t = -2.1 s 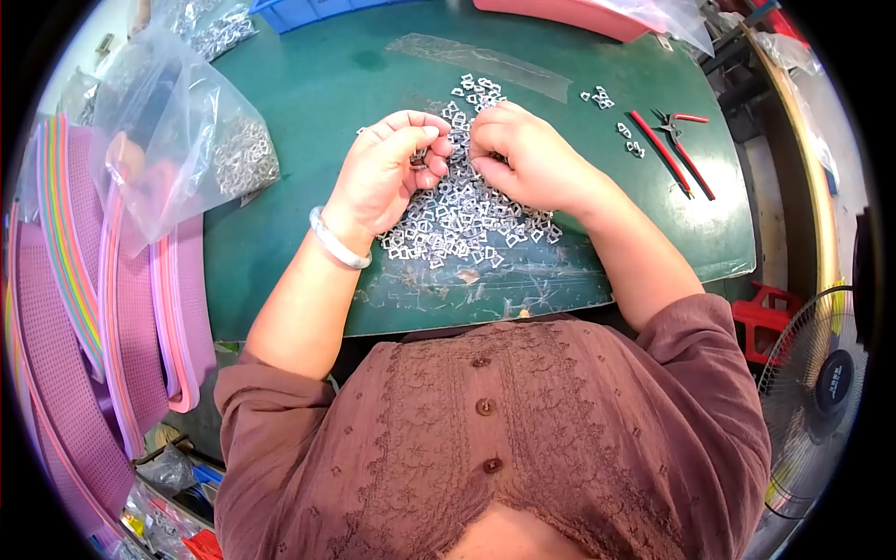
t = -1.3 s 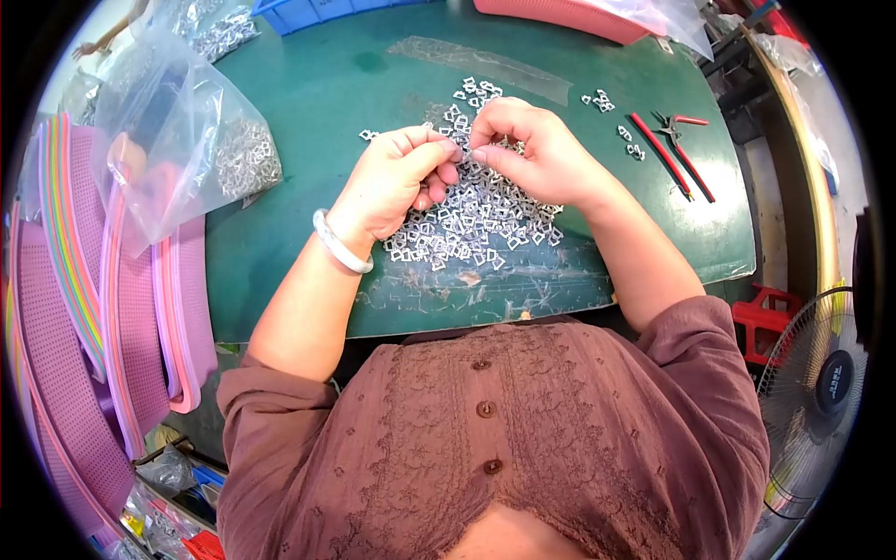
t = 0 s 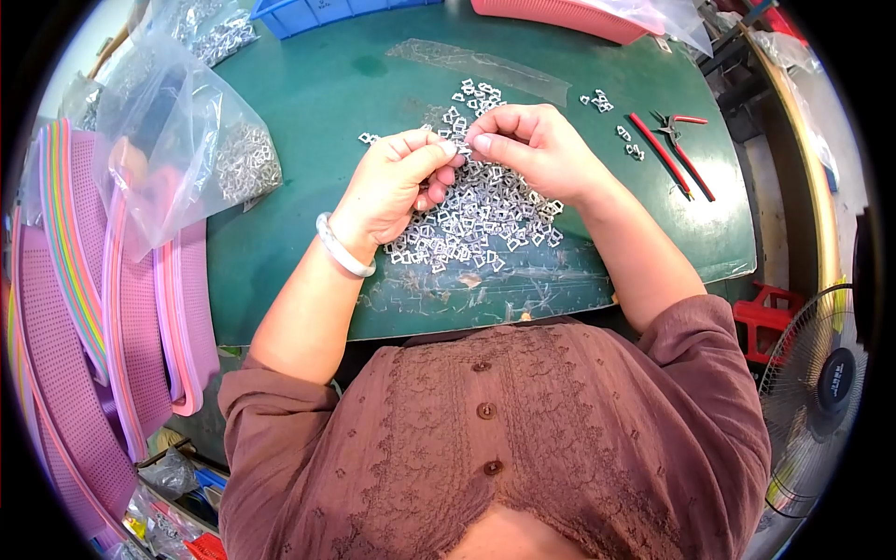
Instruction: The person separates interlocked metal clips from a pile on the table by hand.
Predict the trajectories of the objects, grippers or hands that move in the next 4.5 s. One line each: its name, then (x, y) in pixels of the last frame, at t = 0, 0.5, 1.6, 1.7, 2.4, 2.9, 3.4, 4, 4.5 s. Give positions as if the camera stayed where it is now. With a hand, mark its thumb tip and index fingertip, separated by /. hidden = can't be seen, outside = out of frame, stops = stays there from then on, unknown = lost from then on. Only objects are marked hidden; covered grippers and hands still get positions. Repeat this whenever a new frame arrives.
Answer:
handful of silver metal clips: (424, 183) (425, 181) hidden hidden hidden (427, 183) (429, 180) (422, 166) (415, 155)
silver metal clip: hidden hidden (470, 152) (468, 150) (464, 159) (460, 142) (461, 139) (463, 142) (427, 138)
left hand: (449, 144)/(456, 158) (451, 146)/(451, 151) (461, 157)/(468, 160) (459, 154)/(466, 157) (459, 153)/(461, 166) (448, 146)/(463, 156) (448, 138)/(458, 154) (449, 145)/(456, 138) (417, 129)/(425, 127)
right hand: (477, 143)/(470, 146) (489, 133)/(479, 129) (472, 138)/(471, 143) (473, 139)/(470, 144) (472, 155)/(470, 158) (473, 138)/(469, 140) (474, 139)/(470, 146) (478, 137)/(471, 136) (478, 145)/(474, 137)

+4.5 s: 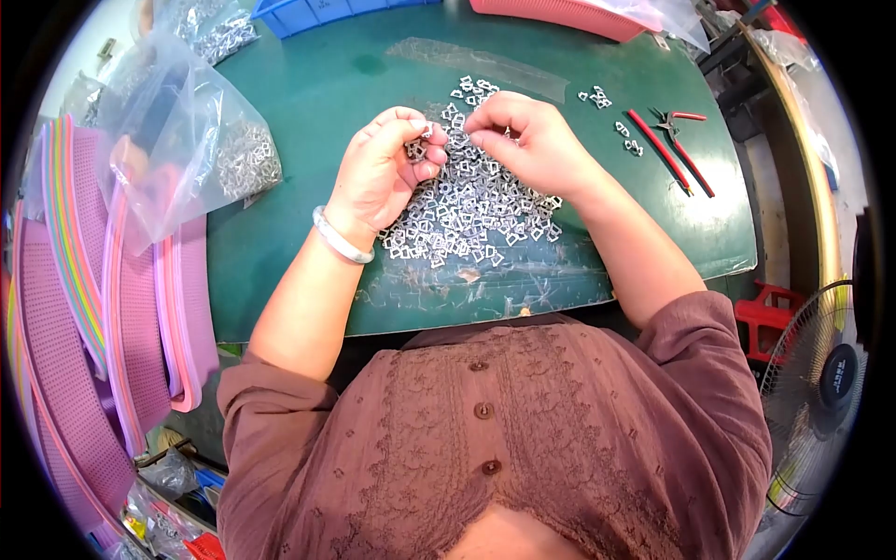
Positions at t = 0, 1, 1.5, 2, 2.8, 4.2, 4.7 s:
handful of silver metal clips: (416, 148) (426, 179) (422, 175) (416, 164) (406, 147) hidden hidden
left hand: (417, 123)/(425, 122) (450, 141)/(460, 154) (446, 135)/(451, 146) (445, 136)/(447, 135) (404, 125)/(419, 112) (449, 139)/(454, 143) (449, 135)/(454, 141)
right hand: (477, 139)/(474, 131) (474, 135)/(468, 138) (474, 128)/(465, 133) (471, 140)/(461, 133) (466, 169)/(467, 162) (475, 136)/(471, 142) (470, 139)/(467, 142)

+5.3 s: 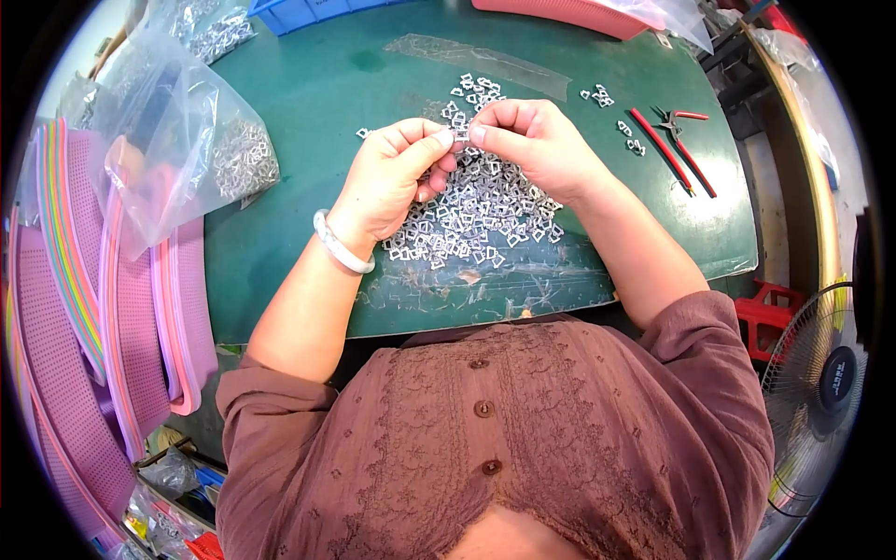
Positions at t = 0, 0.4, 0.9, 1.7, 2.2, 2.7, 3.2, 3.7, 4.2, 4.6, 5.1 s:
handful of silver metal clips: (424, 175) (423, 173) (420, 157) hidden hidden (429, 178) (428, 177) (426, 177) (423, 170) (413, 146) hidden
silver metal clip: (461, 137) (461, 140) (439, 134) hidden hidden hidden hidden hidden hidden hidden hidden
left hand: (446, 133)/(456, 144) (444, 133)/(452, 142) (428, 127)/(435, 130) (455, 151)/(460, 151) (450, 137)/(455, 143) (450, 136)/(463, 148) (450, 136)/(460, 149) (447, 135)/(457, 147) (443, 134)/(448, 137) (404, 127)/(417, 117) (455, 142)/(457, 143)
right hand: (474, 137)/(470, 141) (474, 139)/(468, 134) (476, 138)/(471, 129) (472, 138)/(466, 139) (475, 129)/(471, 134) (474, 128)/(468, 132) (474, 128)/(467, 132) (474, 131)/(465, 131) (480, 130)/(467, 121) (471, 157)/(464, 148) (474, 132)/(470, 133)

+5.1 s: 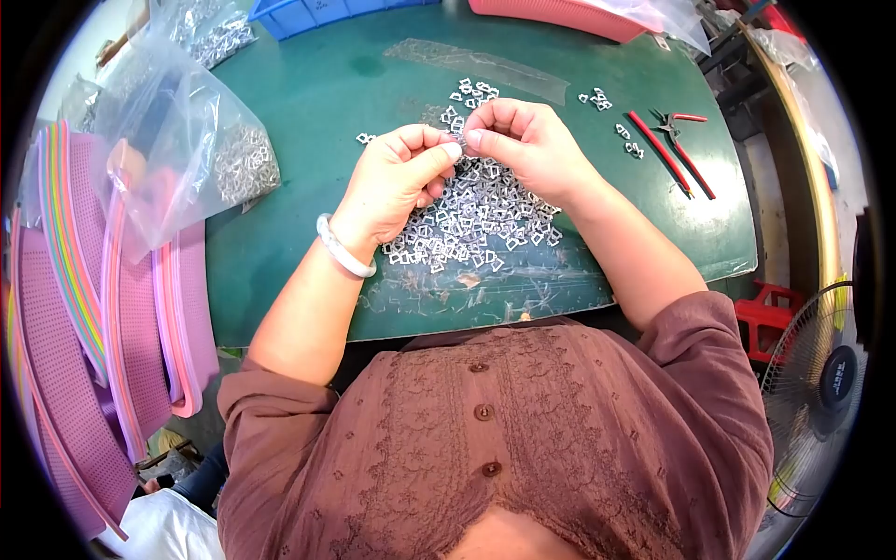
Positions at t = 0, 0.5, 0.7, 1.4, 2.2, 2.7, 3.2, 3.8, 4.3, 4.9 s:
handful of silver metal clips: hidden hidden hidden (422, 179) (413, 157) (411, 163) (425, 178) (425, 181) (420, 170) (414, 156)
silver metal clip: (462, 143) (459, 137) (460, 138) (461, 143) (430, 132) hidden hidden hidden hidden hidden
silver metal clip: hidden hidden hidden hidden hidden hidden (456, 143) (459, 142) (459, 143) (424, 141)
left hand: (453, 147)/(455, 148) (449, 143)/(452, 145) (452, 143)/(454, 144) (448, 142)/(453, 141) (421, 126)/(428, 129) (422, 129)/(432, 126) (447, 140)/(454, 153) (447, 143)/(457, 148) (452, 146)/(454, 144) (415, 140)/(428, 126)
right hand: (472, 137)/(468, 138) (473, 132)/(470, 142) (474, 133)/(470, 144) (475, 133)/(465, 130) (474, 140)/(469, 133) (468, 154)/(466, 147) (469, 137)/(465, 139) (470, 140)/(461, 132) (471, 143)/(462, 132) (481, 155)/(473, 142)

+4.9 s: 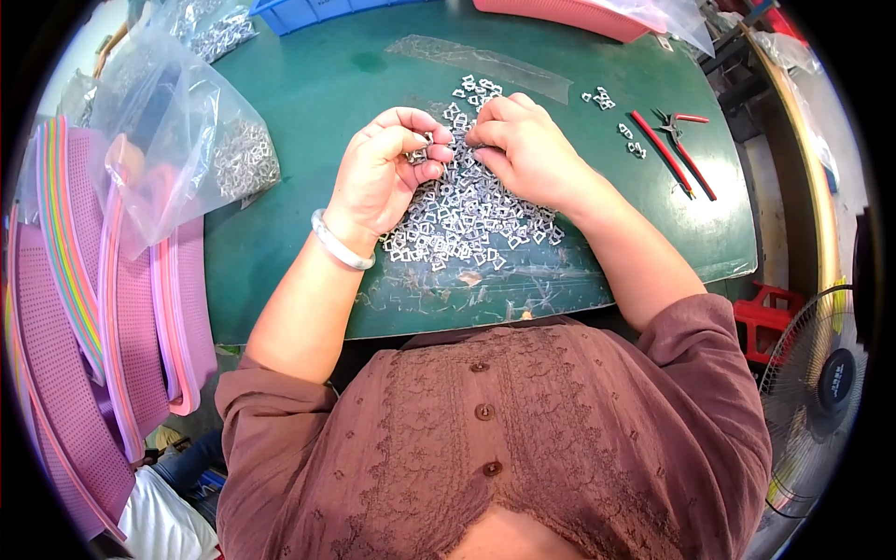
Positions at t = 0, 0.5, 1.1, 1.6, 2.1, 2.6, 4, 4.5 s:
handful of silver metal clips: (417, 153) (421, 159) (421, 165) (424, 168) (426, 172) (428, 175) (419, 156) hidden
silver metal clip: hidden hidden hidden (467, 137) (463, 135) (461, 137) (433, 144) hidden
left hand: (418, 136)/(431, 122) (433, 133)/(445, 129) (439, 135)/(449, 133) (451, 141)/(459, 144) (457, 141)/(462, 147) (449, 136)/(459, 146) (421, 133)/(431, 128) (453, 141)/(457, 142)
right hand: (485, 153)/(476, 139) (482, 146)/(482, 142) (478, 147)/(479, 139) (478, 126)/(469, 126) (475, 129)/(466, 135) (475, 129)/(466, 135) (485, 150)/(478, 137) (473, 136)/(476, 135)

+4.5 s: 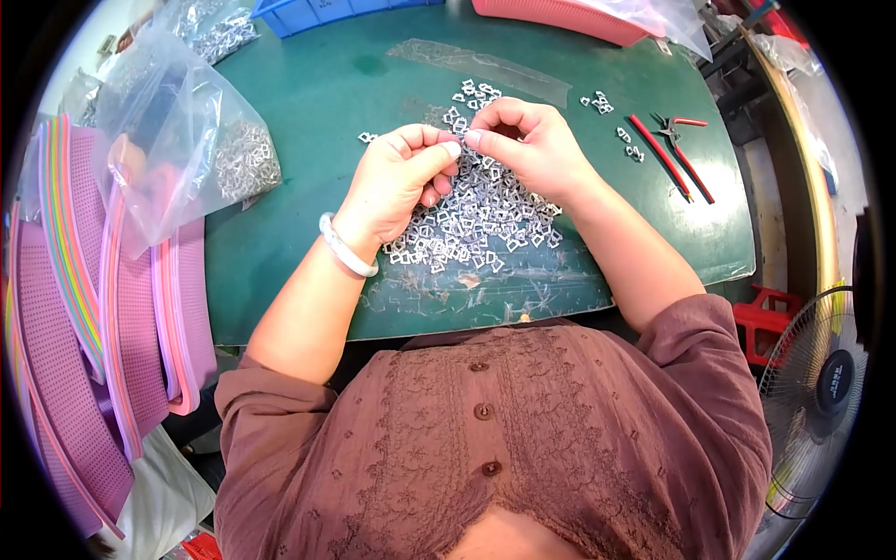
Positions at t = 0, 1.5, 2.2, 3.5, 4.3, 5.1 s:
left hand: (452, 144)/(457, 145) (446, 141)/(456, 147) (449, 140)/(456, 146) (423, 131)/(436, 124) (459, 145)/(461, 154) (453, 145)/(466, 157)
right hand: (472, 140)/(476, 139) (476, 140)/(471, 143) (475, 144)/(469, 144) (472, 160)/(472, 149) (470, 142)/(462, 135) (474, 139)/(470, 139)

